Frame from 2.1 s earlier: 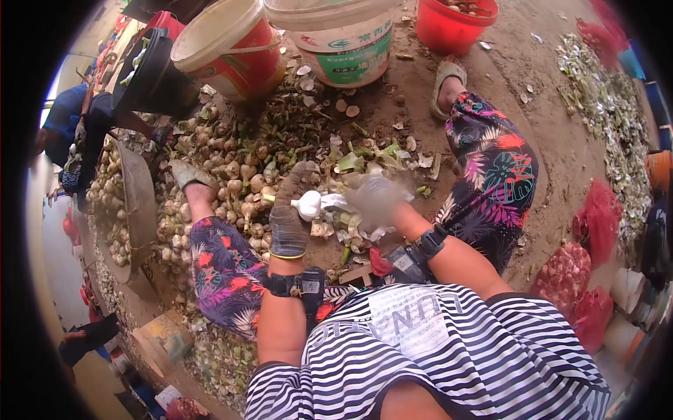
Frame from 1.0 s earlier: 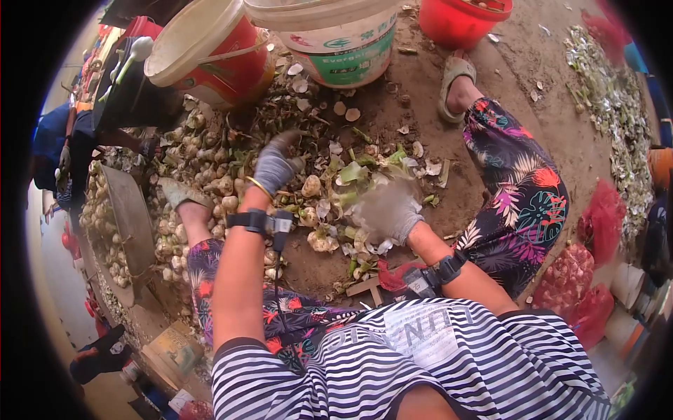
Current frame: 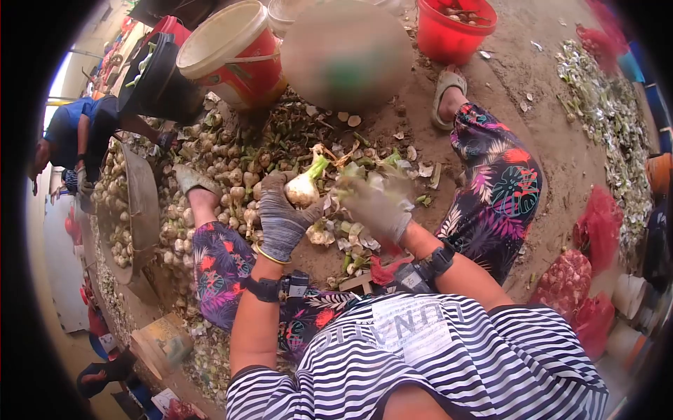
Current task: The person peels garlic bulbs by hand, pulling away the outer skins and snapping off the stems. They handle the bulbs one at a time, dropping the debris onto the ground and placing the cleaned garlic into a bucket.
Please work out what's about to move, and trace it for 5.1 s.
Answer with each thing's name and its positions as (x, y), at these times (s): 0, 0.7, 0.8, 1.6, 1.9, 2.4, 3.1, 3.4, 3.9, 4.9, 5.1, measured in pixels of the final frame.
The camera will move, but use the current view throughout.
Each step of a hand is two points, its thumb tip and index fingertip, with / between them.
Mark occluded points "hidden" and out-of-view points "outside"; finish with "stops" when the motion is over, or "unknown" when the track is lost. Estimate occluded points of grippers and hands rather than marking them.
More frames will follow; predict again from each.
garlic bulb with green stem: (302, 190) (334, 204) (334, 205) (325, 206) (329, 212) (325, 216) (322, 222) (331, 222) (280, 209) hidden hidden
small red-handled knife: hidden (372, 239) (365, 240) hidden hidden hidden hidden hidden (428, 215) hidden hidden
left hand: (321, 201)/(295, 179) (321, 199)/(335, 192) (331, 208)/(330, 192) (334, 215)/(320, 197) (311, 199)/(334, 200) (333, 210)/(324, 196) (317, 204)/(322, 197) (327, 203)/(329, 195) (263, 200)/(278, 187) (308, 211)/(296, 207) (318, 199)/(308, 198)
right hand: (347, 209)/(342, 186) (352, 206)/(344, 193) (347, 204)/(342, 190) (355, 219)/(349, 202) (350, 208)/(349, 204) (354, 233)/(351, 229) (344, 205)/(352, 196) (342, 216)/(344, 206) (371, 219)/(376, 212) (367, 178)/(370, 180) (358, 189)/(357, 180)

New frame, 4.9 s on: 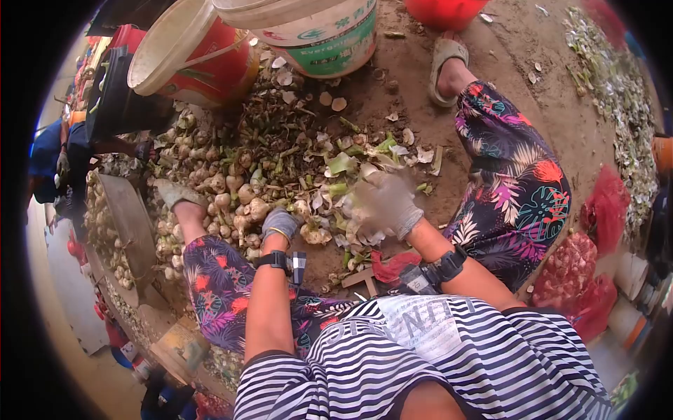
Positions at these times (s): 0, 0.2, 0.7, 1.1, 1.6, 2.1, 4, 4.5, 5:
garlic bulb with pale stem: (301, 208) (303, 212) (310, 228) (294, 230) (320, 254) (321, 249) hidden hidden hidden
garlic bulb with green stem: hidden hidden hidden hidden hidden hidden (282, 234) (310, 251) (317, 253)
left hand: (300, 209)/(288, 204) (308, 197)/(299, 195) (318, 243)/(303, 222) (319, 243)/(299, 225) (296, 252)/(336, 251) (303, 233)/(321, 228) (301, 243)/(290, 228) (280, 245)/(329, 241) (329, 250)/(325, 226)
right hand: (359, 190)/(363, 188) (351, 200)/(349, 186) (323, 227)/(323, 217) (347, 254)/(339, 231) (349, 252)/(341, 243) (341, 271)/(342, 267) (347, 236)/(342, 219) (342, 236)/(337, 224) (350, 266)/(338, 266)

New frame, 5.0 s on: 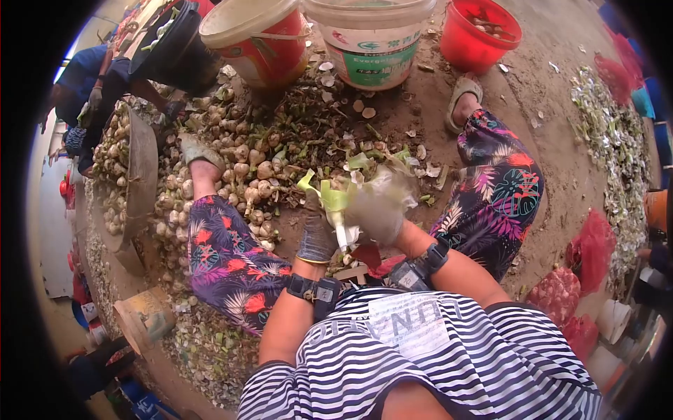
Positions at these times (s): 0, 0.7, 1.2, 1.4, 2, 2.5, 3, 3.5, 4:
garlic bulb with green stem: (332, 210) (303, 191) (324, 173) (290, 121) hidden hidden hidden hidden hidden
garlic bulb with green stem: hidden hidden hidden hidden hidden (321, 189) (316, 196) (324, 207) (317, 207)
small red-handled knife: (367, 253) (369, 242) (371, 234) (385, 221) hidden hidden hidden hidden hidden
left hand: (345, 206)/(343, 193) (273, 169)/(299, 160) (301, 156)/(327, 153) (261, 112)/(289, 109) (273, 181)/(271, 161) (333, 203)/(324, 178) (330, 208)/(312, 187) (305, 188)/(343, 203) (292, 185)/(310, 183)
right hand: (358, 230)/(350, 223) (359, 204)/(364, 189) (353, 203)/(349, 194) (371, 194)/(372, 193) (357, 188)/(355, 185) (336, 190)/(341, 187) (353, 208)/(351, 195) (356, 207)/(353, 200) (384, 181)/(380, 183)

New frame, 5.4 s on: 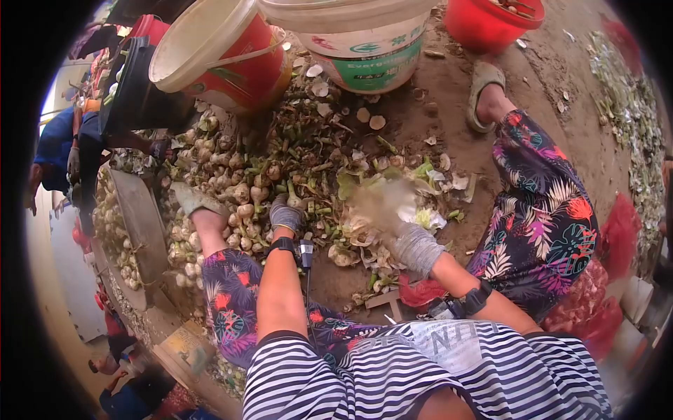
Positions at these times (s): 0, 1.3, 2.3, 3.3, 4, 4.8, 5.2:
garlic bulb with long stem: hidden (358, 243) (371, 260) (348, 277) (330, 279) (226, 205) hidden
garlic bulb with short green stem: (296, 203) (299, 256) stops
left hand: (296, 205)/(290, 199) (366, 251)/(357, 226) (346, 268)/(365, 249) (346, 269)/(335, 253) (307, 275)/(313, 248) (173, 218)/(221, 178) (263, 174)/(259, 151)
right hand: (386, 236)/(382, 226) (373, 238)/(376, 232) (386, 280)/(379, 268) (365, 284)/(368, 263) (379, 273)/(376, 262) (402, 266)/(404, 256) (379, 249)/(388, 241)

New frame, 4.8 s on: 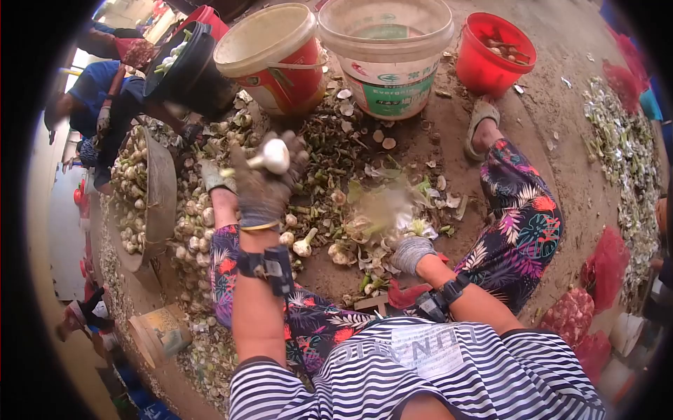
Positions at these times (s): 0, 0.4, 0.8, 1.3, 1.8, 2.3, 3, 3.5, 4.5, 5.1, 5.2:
large garlic bulb with green stem: hidden hidden hidden (339, 241) (364, 244) (357, 242) (327, 243) (309, 173) hidden hidden hidden
garlic bulb: (342, 252) (342, 252) (342, 252) (342, 252) (342, 252) (342, 252) (342, 252) (342, 252) (320, 218) (340, 243) (350, 246)
small red-handled knife: hidden hidden hidden hidden (380, 279) hidden hidden hidden hidden hidden (403, 282)
left hand: (231, 150)/(275, 136) (287, 168)/(287, 149) (311, 181)/(305, 158) (351, 252)/(329, 222) (376, 260)/(346, 228) (356, 243)/(349, 227) (304, 234)/(329, 216) (280, 157)/(311, 157) (326, 228)/(316, 213) (356, 252)/(341, 235) (369, 252)/(355, 236)
right hand: (395, 256)/(398, 252) (377, 236)/(386, 234) (373, 236)/(377, 230) (354, 239)/(356, 236) (382, 243)/(379, 239) (382, 256)/(372, 247) (365, 250)/(361, 233) (397, 234)/(394, 231) (365, 240)/(361, 236) (379, 260)/(374, 255) (373, 254)/(371, 249)

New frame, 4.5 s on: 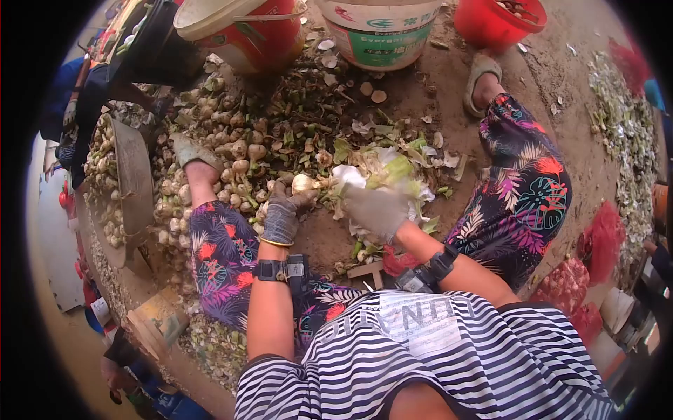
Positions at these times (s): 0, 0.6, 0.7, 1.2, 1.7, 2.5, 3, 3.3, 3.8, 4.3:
garlic bulb: (303, 185) (330, 222) (341, 222) (356, 219) (317, 243) (354, 236) (325, 228) (342, 211) hidden hidden
small red-handled knife: hidden hidden (400, 256) hidden hidden hidden (440, 233) hidden hidden hidden
left hand: (311, 197)/(298, 180) (347, 228)/(327, 210) (362, 227)/(344, 211) (324, 204)/(355, 205) (298, 219)/(316, 200) (340, 218)/(341, 202) (296, 210)/(321, 190) (328, 205)/(348, 192) (288, 113)/(278, 101) (322, 204)/(312, 182)
right hand: (355, 208)/(350, 203) (373, 233)/(367, 228) (366, 226)/(363, 219) (374, 226)/(365, 211) (401, 192)/(405, 194) (367, 223)/(372, 206) (382, 239)/(383, 225) (365, 235)/(356, 233) (362, 206)/(366, 208) (351, 196)/(354, 194)

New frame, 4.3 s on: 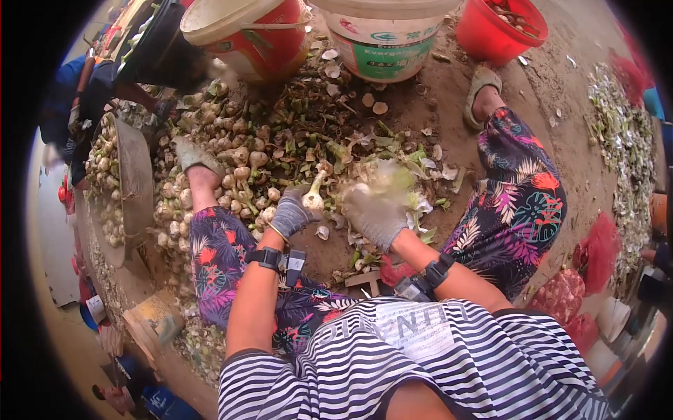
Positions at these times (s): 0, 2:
small garlic bulb with stem: (312, 199) (332, 221)
left hand: (321, 214)/(313, 192) (304, 205)/(321, 193)
right hand: (351, 207)/(354, 205) (358, 250)/(351, 244)

